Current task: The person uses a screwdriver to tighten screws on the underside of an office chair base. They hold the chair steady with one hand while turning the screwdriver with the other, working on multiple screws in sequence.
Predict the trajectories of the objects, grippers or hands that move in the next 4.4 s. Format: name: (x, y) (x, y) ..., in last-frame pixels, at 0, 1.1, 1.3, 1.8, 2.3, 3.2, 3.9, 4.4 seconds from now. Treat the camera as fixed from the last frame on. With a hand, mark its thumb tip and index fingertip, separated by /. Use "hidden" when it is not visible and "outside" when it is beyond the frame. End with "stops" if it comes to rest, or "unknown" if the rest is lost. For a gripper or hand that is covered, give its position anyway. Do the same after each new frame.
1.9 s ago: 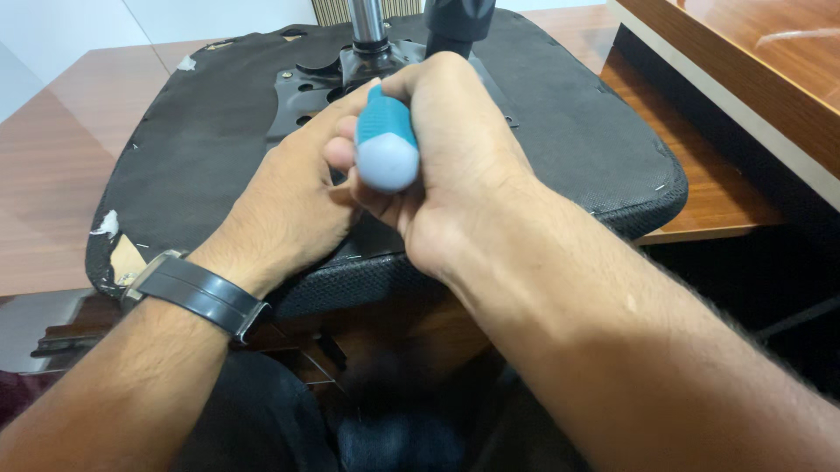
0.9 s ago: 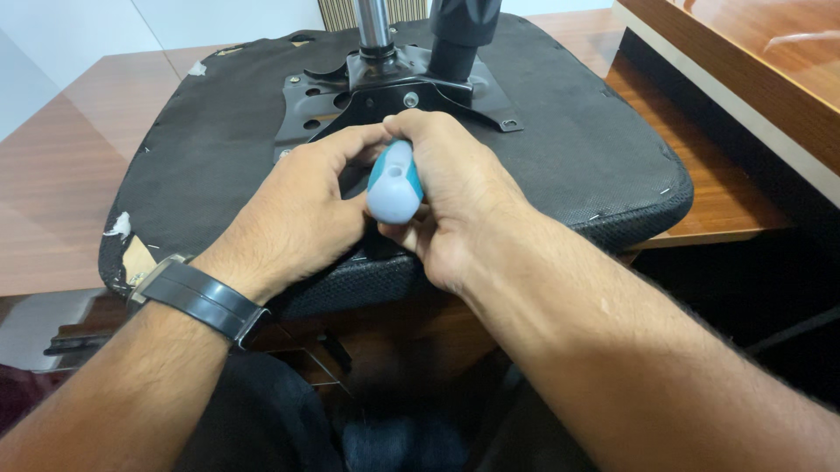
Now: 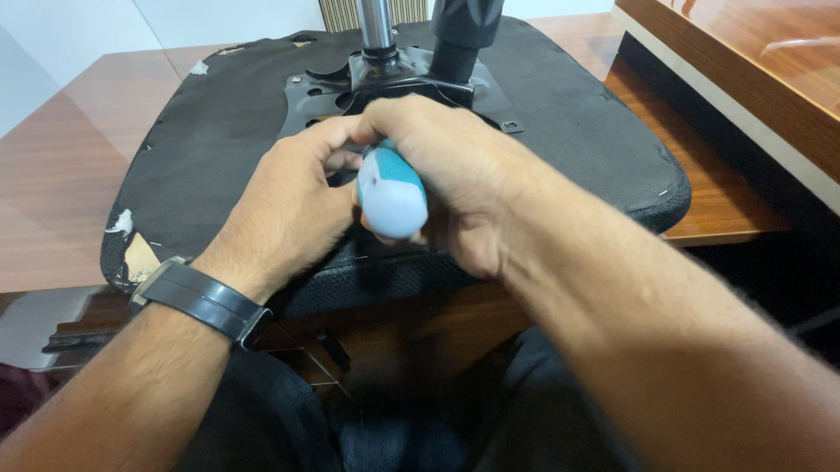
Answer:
blue and teal screwdriver: (387, 187) (348, 62) (351, 157) (326, 134) (329, 128) (347, 120) (377, 77) (333, 121)
left hand: (379, 181)/(383, 136) (342, 168)/(334, 155) (367, 185)/(357, 183) (356, 191)/(349, 185) (355, 172)/(349, 162) (354, 178)/(355, 171) (339, 145)/(342, 137) (343, 166)/(343, 164)
right hand: (371, 136)/(366, 162) (305, 91)/(331, 50) (261, 171)/(336, 123) (310, 179)/(336, 106) (324, 171)/(332, 102) (322, 150)/(342, 91) (350, 119)/(371, 88) (330, 157)/(350, 92)

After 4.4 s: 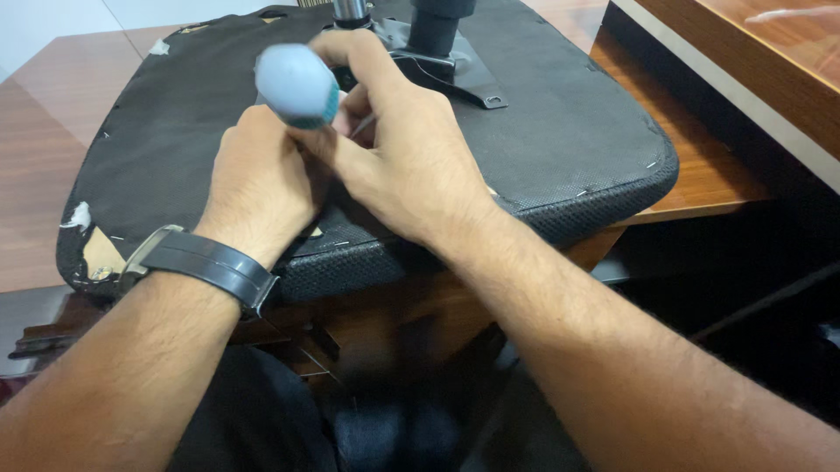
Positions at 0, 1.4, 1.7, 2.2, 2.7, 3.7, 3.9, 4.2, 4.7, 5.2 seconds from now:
blue and teal screwdriver: (301, 90) (303, 96) (341, 87) (345, 88) (347, 101) (300, 106) (343, 89) (356, 79) (360, 84) (347, 85)
left hand: (317, 143)/(317, 142) (322, 150)/(317, 143) (310, 149)/(336, 130) (301, 154)/(333, 123) (315, 133)/(336, 112) (317, 134)/(316, 132) (311, 140)/(333, 105) (310, 150)/(333, 111) (317, 143)/(343, 131) (320, 132)/(344, 105)
right hand: (299, 130)/(316, 58) (295, 126)/(297, 63) (295, 116)/(342, 69) (302, 123)/(337, 77) (307, 131)/(326, 69) (290, 131)/(298, 67) (300, 125)/(329, 74) (308, 125)/(345, 93) (306, 122)/(345, 82) (295, 119)/(329, 56)

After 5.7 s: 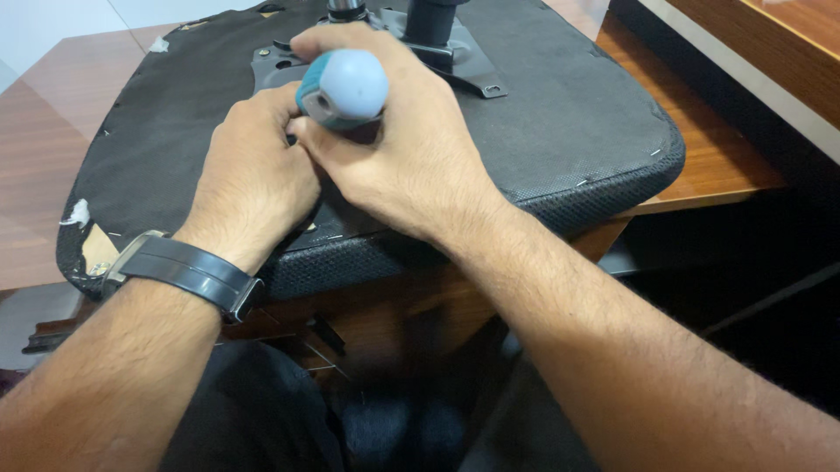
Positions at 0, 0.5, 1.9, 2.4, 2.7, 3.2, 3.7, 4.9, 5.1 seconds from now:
blue and teal screwdriver: (339, 90) (342, 68) (314, 78) (334, 68) (351, 70) (342, 76) (331, 57) (331, 82) (318, 70)
left hand: (318, 126)/(337, 107) (310, 114)/(343, 98) (339, 124)/(334, 122) (295, 125)/(327, 120) (300, 128)/(340, 113) (315, 119)/(338, 109) (312, 117)/(325, 124) (304, 124)/(337, 118) (305, 115)/(324, 112)
right hand: (283, 118)/(296, 39) (281, 113)/(309, 32) (281, 116)/(317, 70) (305, 116)/(321, 77) (299, 116)/(337, 72) (289, 112)/(325, 64) (301, 106)/(326, 41) (294, 124)/(328, 47) (296, 116)/(313, 66)

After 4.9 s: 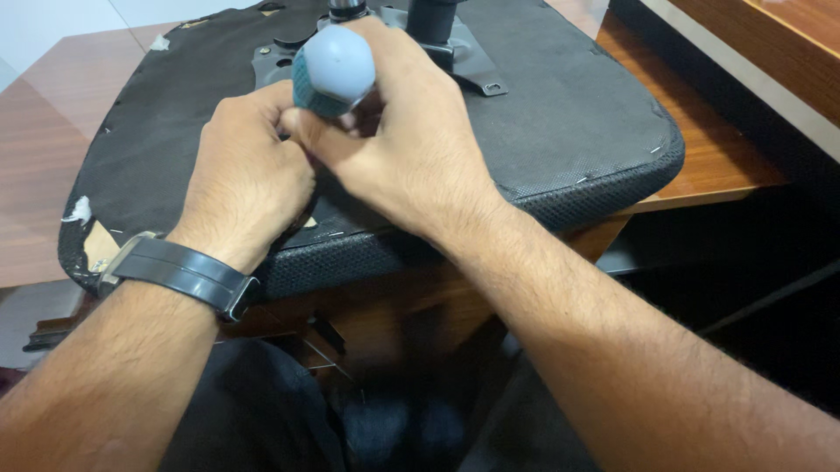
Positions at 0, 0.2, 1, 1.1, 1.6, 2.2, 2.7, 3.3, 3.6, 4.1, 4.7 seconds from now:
blue and teal screwdriver: (331, 76) (317, 63) (319, 76) (317, 81) (333, 68) (349, 82) (331, 83) (322, 66) (331, 85) (287, 72) (310, 70)
left hand: (304, 119)/(338, 113) (305, 110)/(325, 107) (305, 118)/(325, 118) (318, 118)/(330, 116) (311, 121)/(343, 128) (306, 132)/(343, 100) (314, 120)/(336, 113) (306, 120)/(336, 124) (320, 119)/(343, 115) (320, 136)/(332, 126) (324, 119)/(336, 116)
right hand: (293, 118)/(328, 40) (295, 110)/(313, 59) (306, 121)/(300, 46) (292, 109)/(297, 49) (295, 109)/(328, 57) (289, 114)/(334, 61) (275, 116)/(305, 38) (297, 109)/(327, 61) (281, 112)/(304, 47) (296, 112)/(300, 40) (297, 112)/(311, 40)

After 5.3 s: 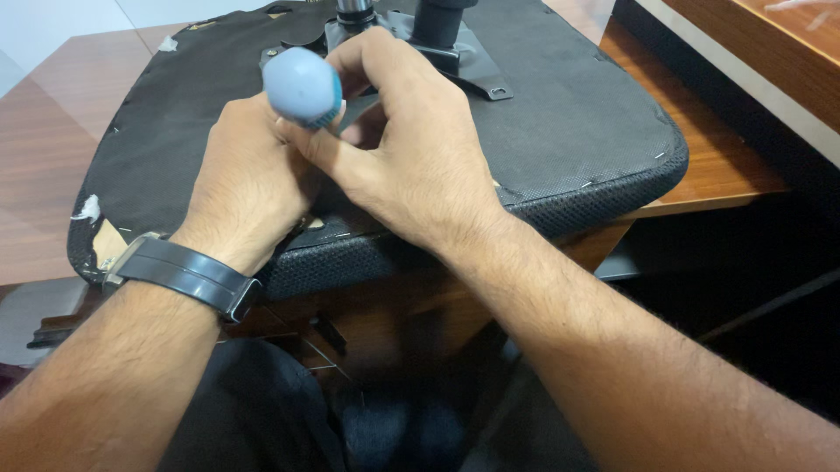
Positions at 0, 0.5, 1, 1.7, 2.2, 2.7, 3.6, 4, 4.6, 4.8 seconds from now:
blue and teal screwdriver: (304, 92) (318, 98) (314, 72) (326, 93) (330, 104) (330, 103) (301, 99) (299, 99) (309, 74) (318, 91)
left hand: (329, 134)/(335, 145) (328, 133)/(332, 137) (321, 133)/(336, 133) (316, 131)/(338, 128) (316, 135)/(340, 133) (310, 127)/(341, 116) (329, 142)/(328, 139) (332, 139)/(328, 138) (325, 129)/(340, 131) (317, 131)/(339, 129)
right hand: (286, 128)/(322, 76) (274, 124)/(329, 72) (302, 129)/(320, 60) (293, 136)/(343, 91) (290, 136)/(336, 91) (282, 132)/(335, 86) (283, 131)/(306, 62) (279, 131)/(304, 60) (277, 115)/(315, 62) (299, 132)/(341, 96)

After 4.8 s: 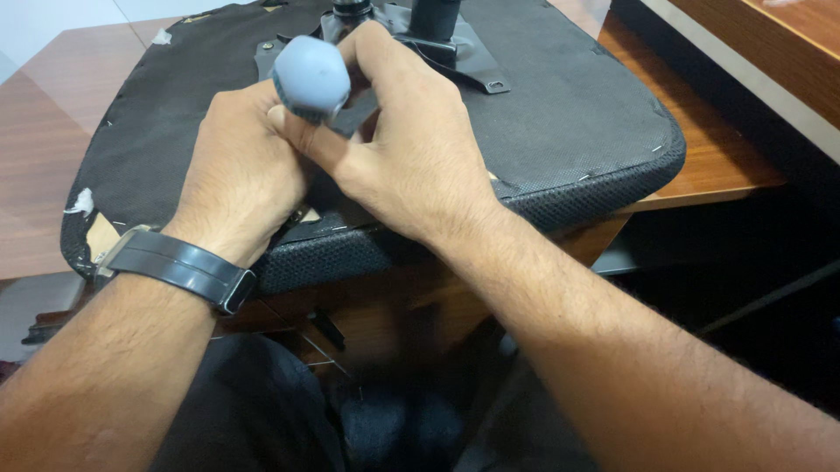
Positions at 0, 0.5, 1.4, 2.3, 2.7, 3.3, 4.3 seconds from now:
blue and teal screwdriver: (311, 81) (315, 80) (306, 82) (329, 90) (323, 77) (294, 71) (297, 76)
left hand: (311, 123)/(334, 121) (305, 126)/(331, 125) (326, 130)/(329, 135) (304, 131)/(326, 120) (311, 125)/(333, 122) (318, 129)/(331, 138) (320, 121)/(328, 126)
right hand: (292, 124)/(336, 87) (283, 123)/(324, 70) (289, 112)/(295, 50) (274, 116)/(300, 55) (277, 118)/(307, 48) (275, 121)/(298, 51) (293, 127)/(328, 86)

